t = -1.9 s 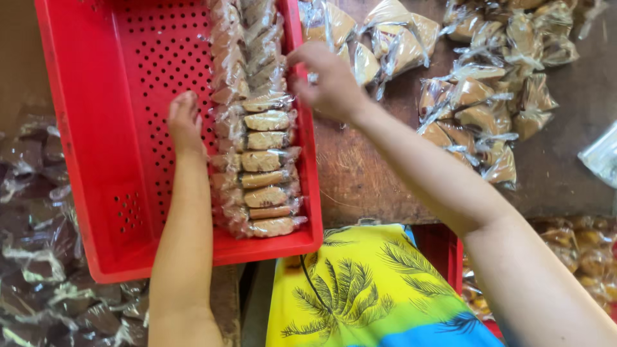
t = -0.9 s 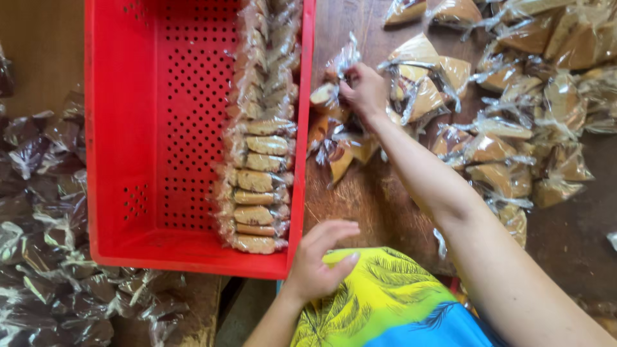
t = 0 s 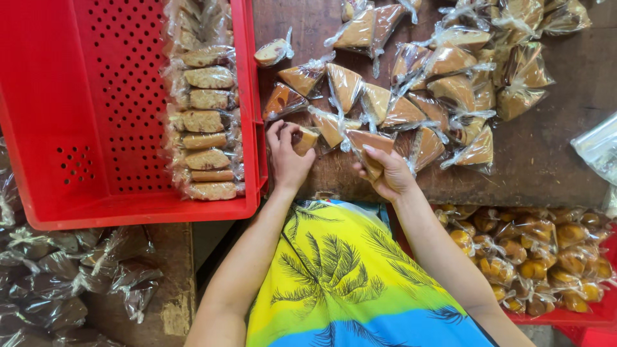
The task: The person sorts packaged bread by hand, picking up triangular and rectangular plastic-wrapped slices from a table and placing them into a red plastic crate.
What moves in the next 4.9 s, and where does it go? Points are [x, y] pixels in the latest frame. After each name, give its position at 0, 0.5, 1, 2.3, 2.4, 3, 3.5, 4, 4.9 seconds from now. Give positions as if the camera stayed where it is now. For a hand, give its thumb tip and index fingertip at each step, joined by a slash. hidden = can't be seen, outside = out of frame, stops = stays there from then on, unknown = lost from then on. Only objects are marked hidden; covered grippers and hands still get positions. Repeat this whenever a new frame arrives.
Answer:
stack of wrapped golden bread slices: [369, 148] [373, 147] [387, 160] [297, 125] [270, 111] [177, 30] [189, 21] stops
wrapped golden bread wedge: [304, 140] [324, 172] stops
wrapped orange-brown bread wedge: [283, 100] [292, 90] [340, 138] [321, 99] [310, 80] hidden hidden hidden hidden
stack of wrapped golden bread slices: hidden hidden hidden [373, 34] [373, 34] [373, 34] [373, 34] [375, 52] [418, 115]
wrapped marbled bread wedge: hidden hidden hidden hidden hidden hidden [331, 85] [331, 85] [363, 105]
left hand: [312, 148]/[297, 126] [300, 117]/[297, 86] [334, 148]/[337, 141] [251, 117]/[258, 87] [219, 95]/[225, 65] [149, 1]/outside outside [276, 35]/[273, 6] [342, 119]/[349, 90]
right hand: [369, 149]/[365, 138] [369, 157]/[366, 142] [401, 153]/[383, 140] [338, 127]/[308, 90] [318, 111]/[290, 75] [191, 47]/[171, 4] outside [354, 65]/[370, 41] [428, 135]/[442, 99]

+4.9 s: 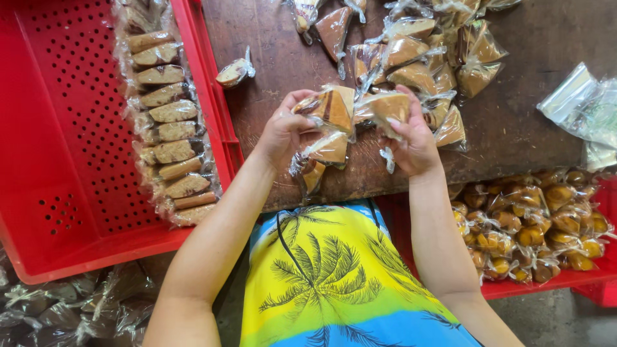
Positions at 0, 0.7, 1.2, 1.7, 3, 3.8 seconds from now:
stack of wrapped golden bread slices: [388, 108] [366, 155] [345, 173] [365, 182] [391, 156] outside
wrapped marbled bread wedge: [328, 108] [317, 119] [337, 166] hidden hidden hidden
wrapped chocolate-swirl bread wedge: hidden [335, 107] [335, 107] [352, 121] [332, 104] hidden
left hand: [309, 124]/[311, 96] [304, 129]/[307, 105] [335, 157]/[336, 140] [329, 121]/[352, 106] [322, 104]/[324, 77] [100, 9]/outside
right hand: [394, 125]/[402, 89] [375, 143]/[361, 134] [360, 151]/[351, 140] [385, 174]/[375, 155] [411, 167]/[384, 134] [163, 28]/outside

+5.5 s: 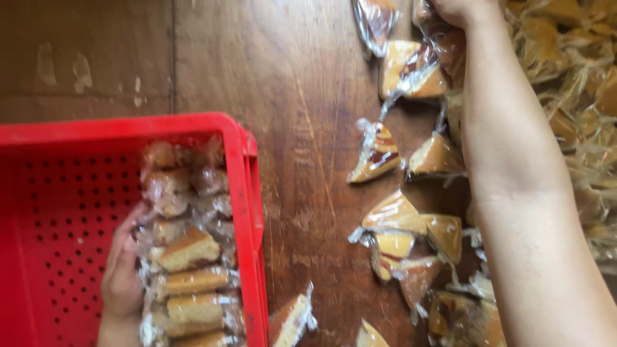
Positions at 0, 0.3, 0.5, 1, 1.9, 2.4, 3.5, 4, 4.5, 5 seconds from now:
stack of wrapped golden bread wedges: hidden [399, 75] [377, 192] [440, 282] [417, 326] [223, 255] [217, 198] [208, 202] [198, 206] [198, 206]
stack of wrapped marbled bread wedges: hidden hidden hidden hidden hidden hidden hidden [428, 209] [434, 209] [532, 308]
left hand: [130, 240]/[145, 210] [131, 235]/[146, 207] [135, 261]/[118, 241] [351, 282]/[345, 256] [400, 333]/[408, 304] [180, 241]/[180, 225] [202, 186]/[199, 177] [198, 189]/[178, 172] [423, 275]/[418, 252] [416, 279]/[415, 238]

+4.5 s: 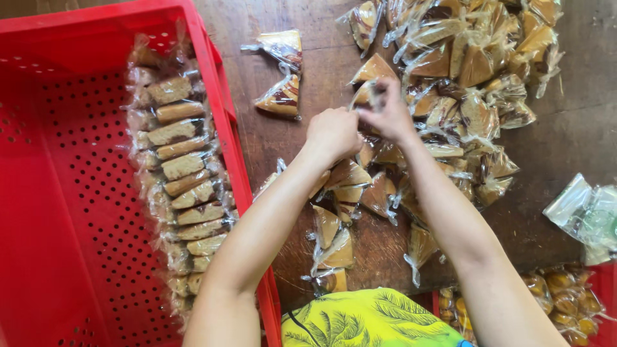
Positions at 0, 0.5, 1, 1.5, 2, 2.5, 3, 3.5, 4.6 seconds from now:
stack of wrapped marbled bread wedges: [368, 96] [433, 136] [432, 109] [387, 80] [182, 27] [158, 35] [152, 32] [138, 35] hidden
wrapped golden bread wedge: hidden [362, 121] [381, 79] [353, 65] hidden hidden hidden hidden hidden
left hand: [358, 131]/[354, 118] [356, 144]/[354, 117] [374, 89]/[351, 88] [374, 97]/[355, 65] [171, 57]/[163, 45] [150, 54]/[127, 22] [125, 44]/[120, 25] [129, 43]/[113, 22] [129, 318]/[89, 311]
right hand: [363, 111]/[382, 89] [443, 136]/[428, 120] [443, 111]/[437, 96] [413, 72]/[393, 55] [208, 60]/[180, 14] [173, 51]/[115, 8] [165, 35]/[141, 16] [132, 31]/[129, 20] [361, 233]/[356, 226]

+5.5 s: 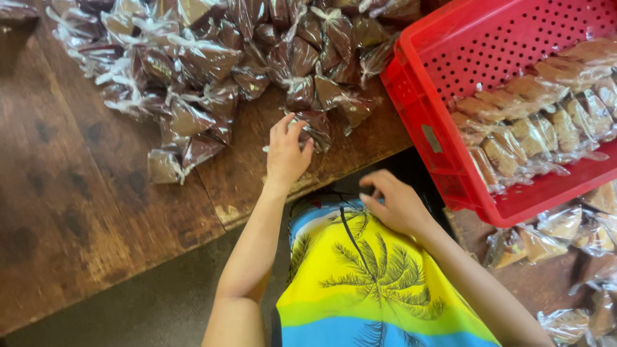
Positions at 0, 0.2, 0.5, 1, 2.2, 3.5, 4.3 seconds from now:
wrapped dark chocolate bread wedge: [313, 130] [278, 141] [242, 169] [224, 212] stops
wrapped dark chocolate bread wedge: [355, 108] [355, 108] [336, 128] [244, 174] [244, 176] [236, 157] [431, 84]
wrapped dark chocolate bread wedge: [301, 92] [301, 92] [301, 92] [269, 125] [249, 104] [360, 115] [449, 83]
left hand: [311, 143]/[305, 126] [312, 146]/[313, 130] [277, 166]/[269, 149] [256, 180]/[240, 164] [249, 195]/[247, 172] [249, 175]/[239, 153] [426, 99]/[427, 74]
right hand: [364, 200]/[367, 184] [331, 145]/[346, 117] [326, 143]/[338, 120] [276, 114]/[253, 106] [248, 127]/[256, 109] [369, 134]/[385, 106] [446, 96]/[449, 62]

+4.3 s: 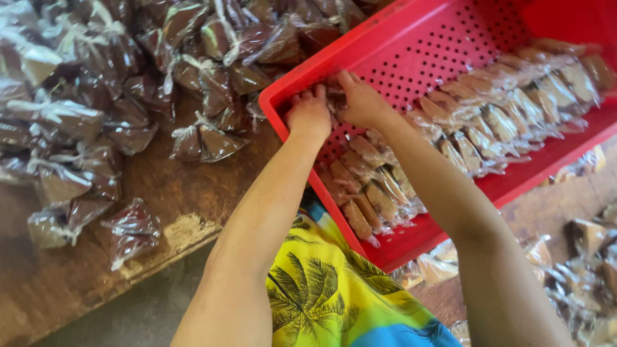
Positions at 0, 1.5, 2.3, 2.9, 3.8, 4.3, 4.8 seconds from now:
wrapped dark chocolate bread wedge: [323, 99] [282, 184] stops
wrapped dark chocolate bread wedge: [336, 98] [281, 169] stops
wrapped dark chocolate bread wedge: hidden [184, 118] [149, 234] [156, 232] [165, 232] [169, 235] [163, 232]
wrapped dark chocolate bread wedge: hidden hidden [180, 129] [158, 184] [204, 123] hidden hidden
wrapped dark chocolate bread wedge: hidden hidden hidden [28, 187] [28, 187] [97, 151] [50, 299]
left hand: [325, 112]/[321, 88] [197, 246]/[188, 229] [157, 228]/[141, 223] [166, 238]/[144, 226] [178, 235]/[156, 222] [183, 241]/[163, 225] [180, 248]/[150, 216]
right hand: [339, 110]/[335, 77] [194, 137]/[185, 116] [171, 165]/[175, 143] [183, 206]/[150, 173] [192, 131]/[196, 113] [191, 118]/[206, 93] [179, 240]/[165, 231]

